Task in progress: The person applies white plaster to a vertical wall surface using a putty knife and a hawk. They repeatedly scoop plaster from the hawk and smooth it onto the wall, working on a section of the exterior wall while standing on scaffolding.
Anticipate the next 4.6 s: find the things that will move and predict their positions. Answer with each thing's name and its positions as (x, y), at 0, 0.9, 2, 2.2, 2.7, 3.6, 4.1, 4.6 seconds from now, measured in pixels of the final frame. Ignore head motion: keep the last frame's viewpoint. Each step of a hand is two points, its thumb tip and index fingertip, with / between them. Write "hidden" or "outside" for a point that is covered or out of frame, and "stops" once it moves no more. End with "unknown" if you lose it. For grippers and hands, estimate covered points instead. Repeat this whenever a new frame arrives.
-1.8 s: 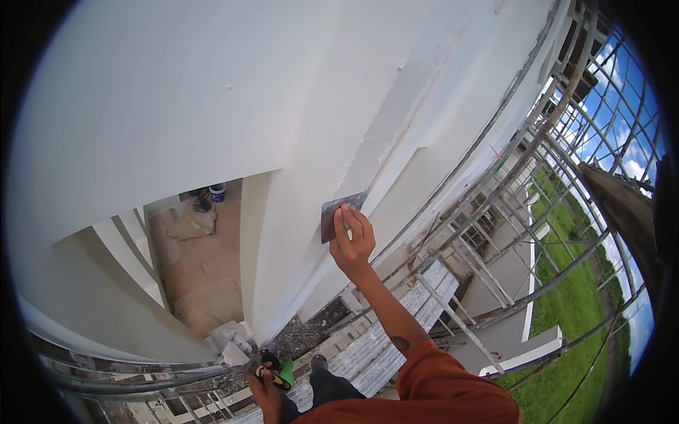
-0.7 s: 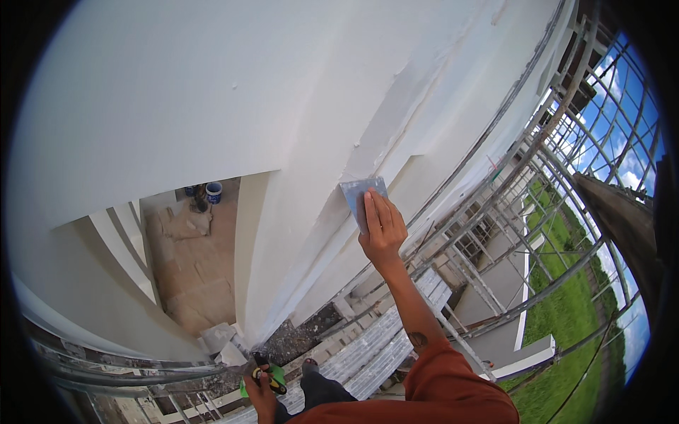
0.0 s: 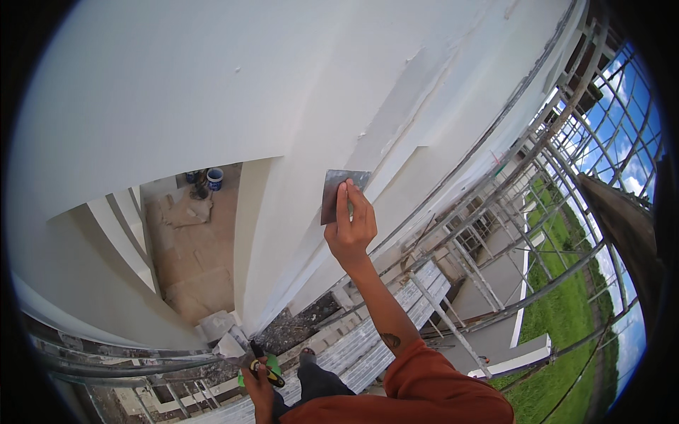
square metal scraper blade: (343, 194) (361, 159) (374, 148) (319, 234) (344, 281) (461, 81) (312, 239) (333, 307)
putty knife with yellow-black handle: (244, 353) (235, 358) (240, 349) (241, 352) (313, 327) (307, 358) (270, 360) (294, 349)
left hand: (262, 366)/(256, 360) (252, 371)/(247, 364) (257, 369)/(250, 359) (257, 371)/(253, 359) (303, 345)/(311, 350) (299, 372)/(304, 371) (265, 373)/(272, 372) (287, 364)/(295, 367)
right hand: (348, 209)/(343, 185) (366, 187)/(363, 151) (379, 172)/(376, 139) (326, 247)/(319, 227) (344, 293)/(341, 288) (471, 104)/(477, 58) (318, 247)/(306, 234) (338, 321)/(334, 307)

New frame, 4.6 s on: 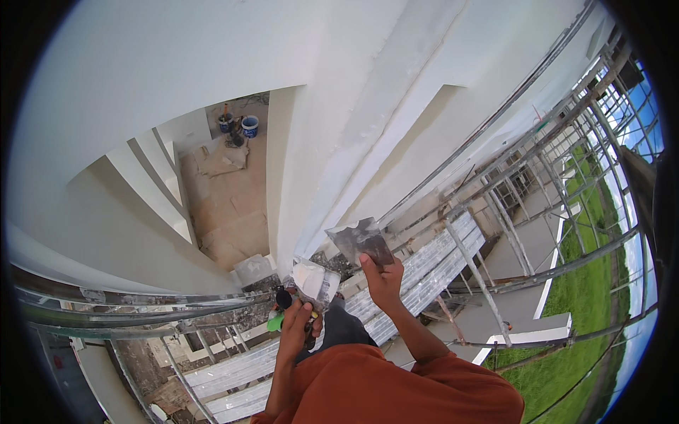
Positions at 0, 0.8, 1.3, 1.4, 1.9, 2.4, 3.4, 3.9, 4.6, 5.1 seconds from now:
square metal scraper blade: (360, 243) outside outside outside (429, 20) (377, 69) (312, 197) (332, 280) (338, 277) (307, 288)
putty knife with yellow-black handle: (315, 288) (328, 299) (314, 299) (317, 297) (317, 296) (306, 297) (303, 296) (296, 297) (321, 279) (332, 276)
left hand: (306, 304)/(315, 308) (315, 316)/(323, 321) (306, 315)/(314, 317) (307, 314)/(315, 316) (306, 313)/(310, 322) (297, 315)/(304, 317) (295, 313)/(301, 318) (290, 310)/(302, 307) (324, 296)/(330, 296) (319, 294)/(323, 291)
right hand: (364, 259)/(361, 243) outside outside outside (445, 1)/(465, 18) (387, 55)/(404, 67) (322, 196)/(330, 196) (349, 284)/(332, 280) (334, 294)/(329, 302) (347, 300)/(347, 302)

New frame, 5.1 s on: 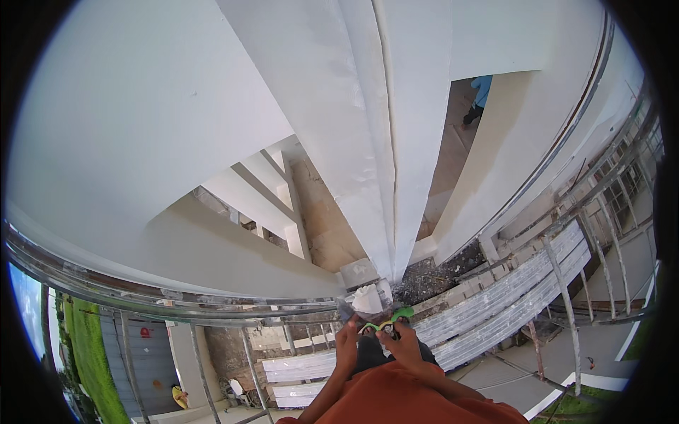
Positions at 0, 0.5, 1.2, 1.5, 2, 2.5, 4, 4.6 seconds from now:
square metal scraper blade: (346, 316) (379, 317) (370, 311) (371, 304) (379, 297) (351, 307) (342, 297) (228, 216)
putty knife with yellow-black handle: (372, 308) (405, 293) (395, 300) (415, 289) (403, 285) (408, 240) outside outside
left hand: (355, 323)/(363, 320) (373, 313)/(353, 293) (364, 303)/(375, 303) (347, 290)/(361, 290) (348, 294)/(366, 291) (319, 307)/(332, 295) (320, 308)/(331, 296) (219, 231)/(219, 216)
right hand: (380, 334)/(382, 335) (417, 306)/(422, 298) (411, 305)/(414, 300) (423, 300)/(427, 299) (398, 319)/(399, 306) (398, 273)/(401, 262) outside unknown

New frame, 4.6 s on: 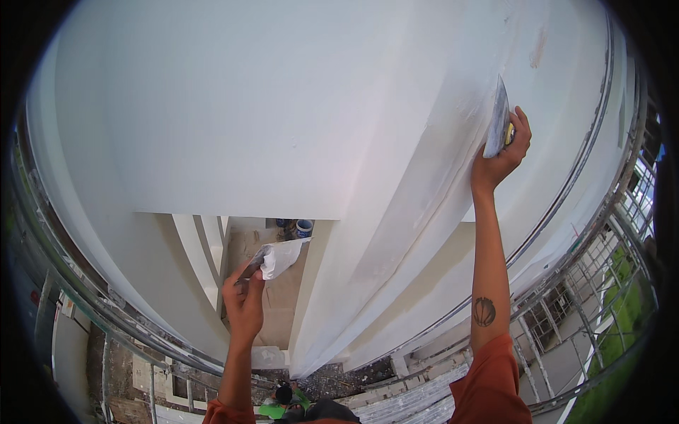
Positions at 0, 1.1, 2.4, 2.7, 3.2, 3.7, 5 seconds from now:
square metal scraper blade: (271, 262) hidden (373, 190) (320, 207) outside (407, 87) (426, 2)
putty knife with yellow-black handle: (500, 124) (493, 155) (494, 155) (493, 159) (483, 159) stops
left hand: (257, 270)/(258, 257) outside (352, 216)/(382, 189) (310, 221)/(320, 196) outside (377, 103)/(420, 72) outside
right hand: (489, 123)/(506, 111) (483, 132)/(504, 124) (490, 133)/(503, 126) (493, 134)/(501, 128) stops

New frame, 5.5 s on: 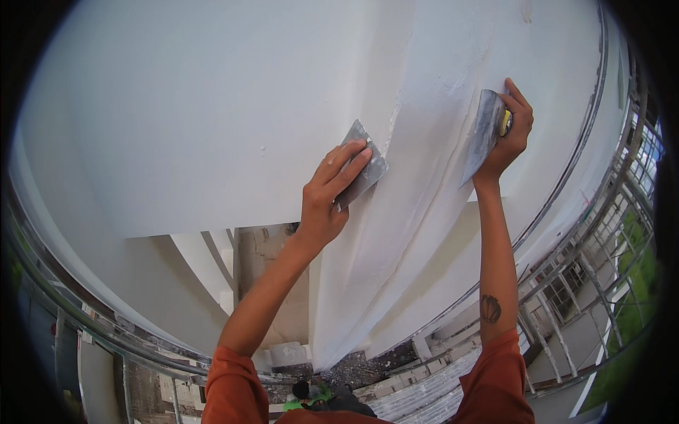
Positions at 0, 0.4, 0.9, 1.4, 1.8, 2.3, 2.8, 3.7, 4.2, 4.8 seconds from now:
square metal scraper blade: (361, 164) (338, 281) (288, 100) (320, 94) (346, 90) outside outside outside (355, 215) outside
putty knife with yellow-black handle: (486, 131) (496, 132) (488, 136) (486, 136) (487, 137) (478, 138) (475, 137) (477, 141) (478, 135) (473, 141)
left hand: (342, 191)/(370, 154) (335, 296)/(344, 276) (274, 133)/(282, 95) outside (325, 110)/(348, 73) outside (325, 5)/outside outside (337, 240)/(360, 205) outside

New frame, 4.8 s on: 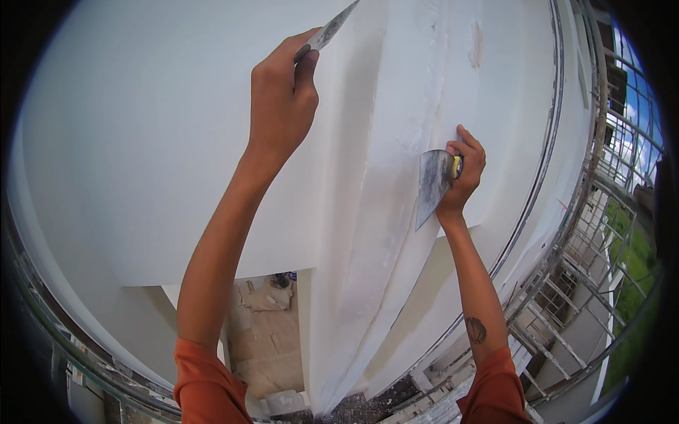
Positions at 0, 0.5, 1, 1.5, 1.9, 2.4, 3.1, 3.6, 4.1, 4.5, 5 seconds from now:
square metal scraper blade: (327, 31) (340, 23) (339, 268) (294, 296) (312, 17) (349, 80) (330, 328) (298, 388) (320, 404) (315, 406) (258, 345)
putty knife with yellow-black handle: (436, 181) (439, 180) (442, 175) (439, 174) (440, 179) (441, 176) (453, 161) (413, 363) (335, 418) (342, 409) (366, 407)
left hand: (313, 49)/(316, 37) (340, 18)/(350, 7) (323, 283)/(341, 260) (288, 308)/(290, 289) (322, 20)/(316, 40) (333, 92)/(360, 67) (329, 340)/(335, 322) (283, 394)/(291, 395) (311, 420)/(318, 403) (294, 396)/(308, 394) (246, 348)/(247, 333)
right hand: (448, 151)/(451, 145) (447, 148)/(452, 143) (442, 148)/(454, 142) (449, 146)/(454, 143) (454, 148)/(459, 145) (443, 148)/(453, 142) (443, 143)/(460, 133) (406, 386)/(410, 377) outside (364, 416)/(357, 400) (364, 413)/(367, 405)

